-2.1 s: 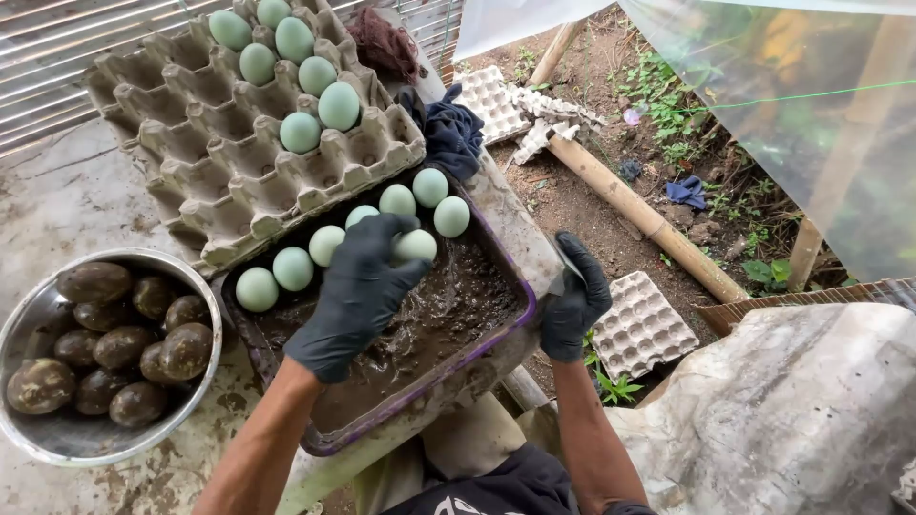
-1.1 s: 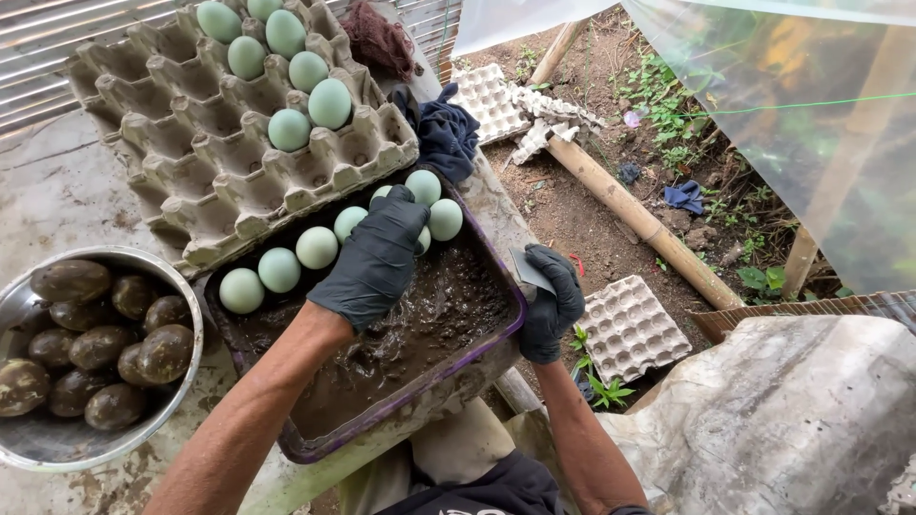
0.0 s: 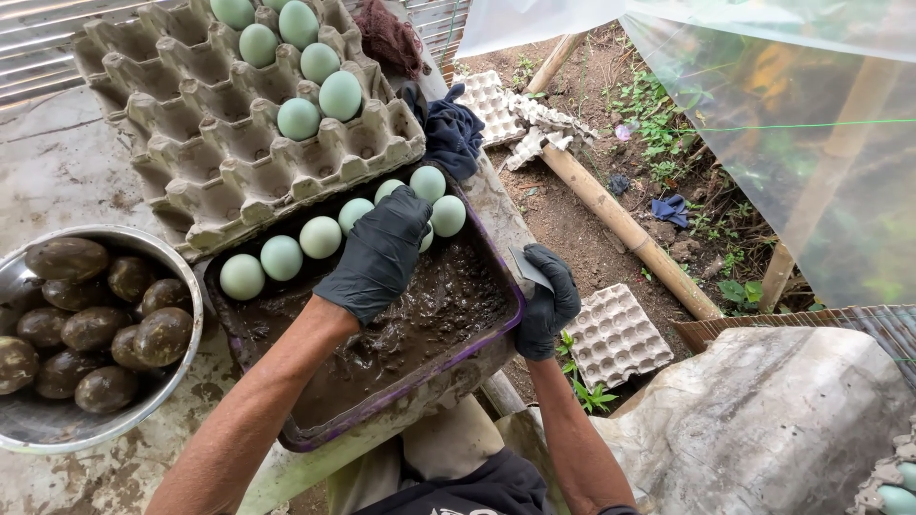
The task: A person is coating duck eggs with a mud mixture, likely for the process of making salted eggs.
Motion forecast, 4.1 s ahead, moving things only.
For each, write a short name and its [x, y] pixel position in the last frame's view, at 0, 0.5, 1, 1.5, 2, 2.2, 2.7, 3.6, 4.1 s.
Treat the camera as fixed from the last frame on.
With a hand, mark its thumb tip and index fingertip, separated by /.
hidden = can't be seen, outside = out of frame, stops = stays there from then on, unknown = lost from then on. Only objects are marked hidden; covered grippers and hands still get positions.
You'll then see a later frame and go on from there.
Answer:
duck egg: [242, 276] [242, 276] [242, 276] [242, 276] [242, 276] [242, 276] [242, 276] [254, 292] [263, 302]
dark gray sandpaper sheet: [532, 272] [532, 271] [530, 269] [529, 270] [532, 271] [548, 259] [526, 231] [525, 237] [509, 236]
left hand: [435, 232]/[422, 228] [434, 240]/[424, 235] [482, 288]/[486, 282] [574, 506]/[622, 511] [610, 492]/[634, 456] outside [445, 429]/[484, 381] [273, 306]/[250, 271] [290, 314]/[241, 277]
right hand: [545, 275]/[528, 255] [544, 276]/[527, 255] [543, 269]/[527, 252] [536, 271]/[527, 255] [534, 270]/[529, 256] [546, 258]/[547, 238] [535, 231]/[547, 201] [540, 242]/[537, 224] [519, 235]/[517, 221]

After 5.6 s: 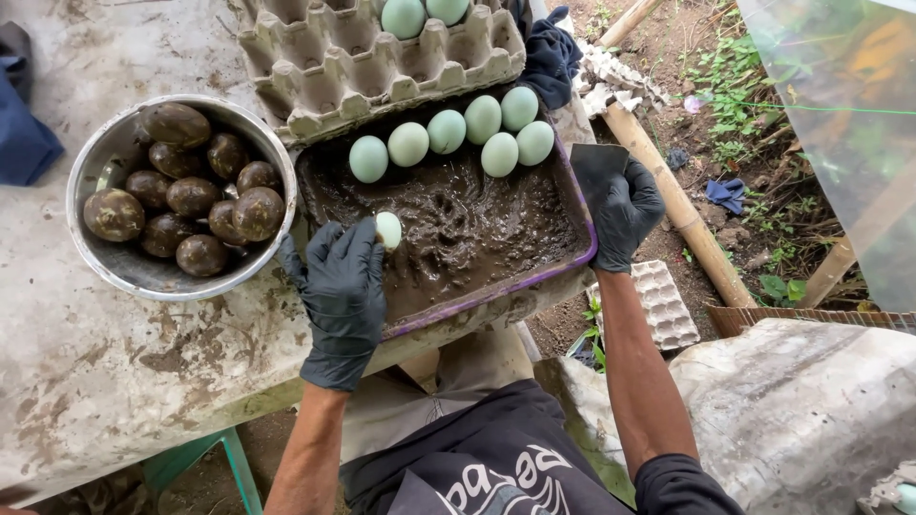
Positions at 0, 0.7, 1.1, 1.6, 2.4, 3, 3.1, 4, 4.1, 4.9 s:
duck egg: [384, 232] [427, 246] [428, 246] [446, 240] [421, 215] [438, 244] [439, 243] [444, 247] [438, 245] [440, 219]
dark gray sandpaper sheet: [597, 170] [598, 170] [597, 169] [597, 167] [598, 166] [588, 164] [586, 161] stops
left hand: [380, 244]/[369, 219] [433, 272]/[436, 239] [424, 266]/[419, 229] [463, 267]/[439, 219] [427, 237]/[423, 186] [431, 246]/[439, 225] [425, 243]/[436, 223] [443, 266]/[444, 221] [437, 264]/[437, 215] [439, 232]/[448, 202]
right hand: [619, 173]/[614, 155] [620, 174]/[614, 159] [618, 173]/[612, 157] [618, 173]/[612, 157] [618, 172]/[615, 154] [608, 164]/[610, 151] [590, 164]/[603, 145] [595, 166]/[603, 148] stops

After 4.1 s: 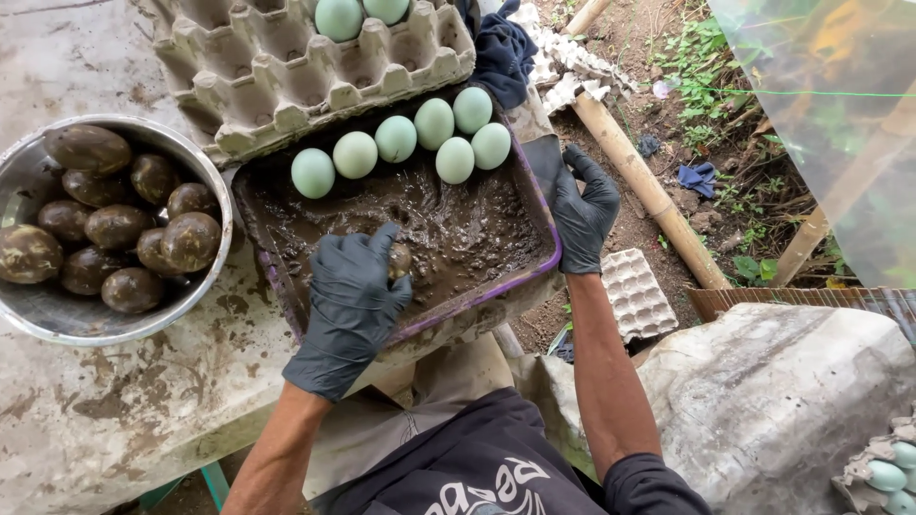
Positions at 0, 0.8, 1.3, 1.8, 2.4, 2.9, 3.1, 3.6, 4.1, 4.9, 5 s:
duck egg: [395, 260] [394, 234] [399, 233] [430, 222] [440, 209] [370, 243] [399, 229] [407, 233] [409, 248] [413, 224] [412, 222]
left hand: [397, 279]/[392, 228] [396, 246]/[401, 216] [399, 251]/[407, 200] [424, 238]/[435, 199] [445, 230]/[451, 186] [385, 260]/[380, 243] [407, 224]/[409, 183] [393, 255]/[397, 214] [418, 259]/[429, 212] [414, 234]/[417, 183] [415, 235]/[413, 186]

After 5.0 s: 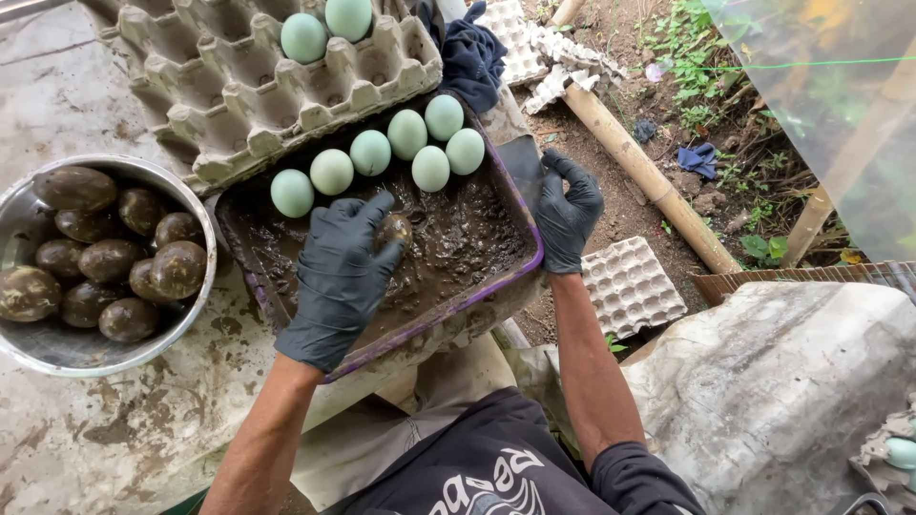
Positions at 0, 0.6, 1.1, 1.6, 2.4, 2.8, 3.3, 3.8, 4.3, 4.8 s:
duck egg: [394, 232] [393, 239] [397, 241] [404, 238] [404, 244] [404, 246] [410, 254] [422, 254] [463, 250] [472, 245]
left hand: [398, 244]/[391, 196] [401, 222]/[395, 222] [404, 263]/[394, 229] [405, 252]/[410, 205] [411, 221]/[403, 234] [397, 228]/[402, 224] [413, 258]/[416, 237] [431, 276]/[432, 218] [459, 271]/[473, 241] [448, 275]/[453, 266]

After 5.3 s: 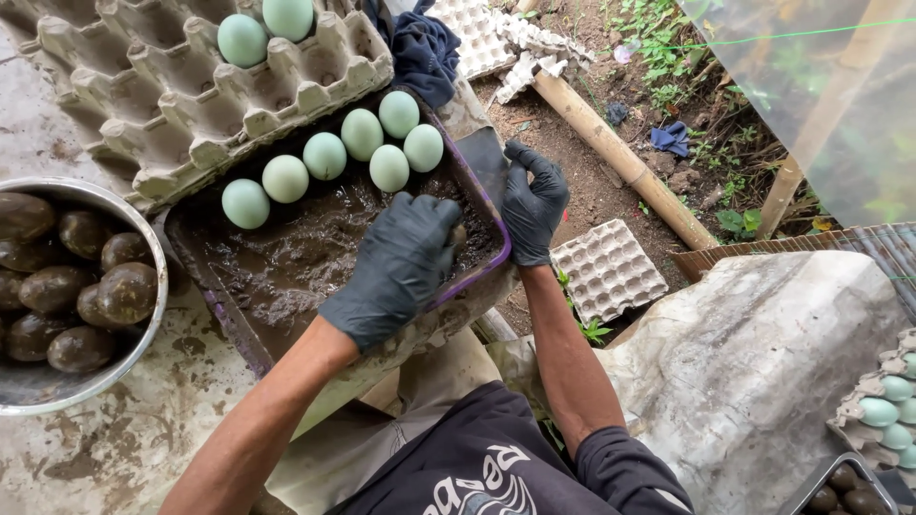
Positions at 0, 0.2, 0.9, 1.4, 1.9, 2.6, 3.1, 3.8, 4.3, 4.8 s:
duck egg: [448, 236] [439, 244] hidden hidden hidden hidden hidden [412, 255] [383, 238] [350, 219]
left hand: [451, 253]/[450, 229] [434, 266]/[415, 251] [443, 259]/[438, 247] [415, 251]/[417, 257] [429, 275]/[437, 237] [437, 262]/[414, 247] [430, 249]/[430, 231] [412, 263]/[409, 247] [420, 273]/[429, 237] [359, 228]/[339, 179]

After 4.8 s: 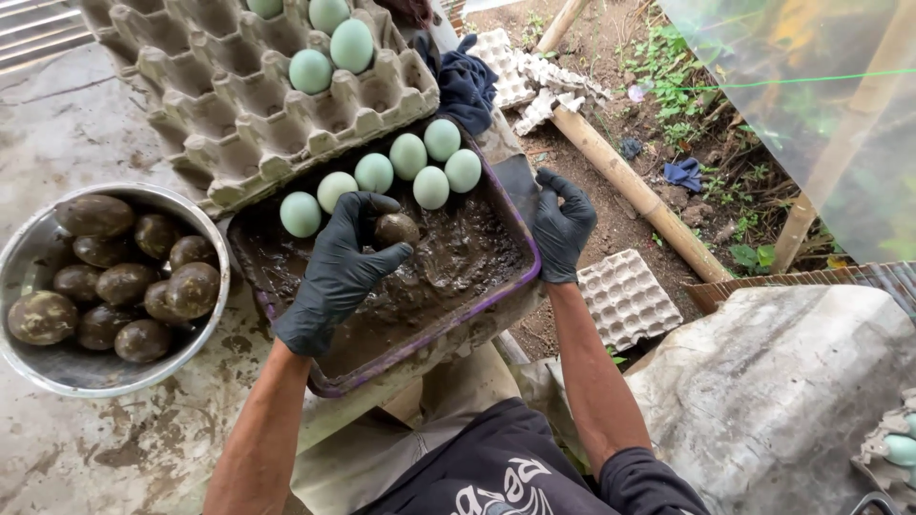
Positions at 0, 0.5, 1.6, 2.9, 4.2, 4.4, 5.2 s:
duck egg: [396, 230] [370, 223] [355, 222] [339, 223] [350, 223] [349, 226] [355, 230]
left hand: [404, 239]/[390, 194] [374, 221]/[368, 184] [351, 221]/[350, 183] [308, 200]/[332, 181] [332, 208]/[346, 181] [332, 218]/[344, 180] [346, 250]/[350, 191]

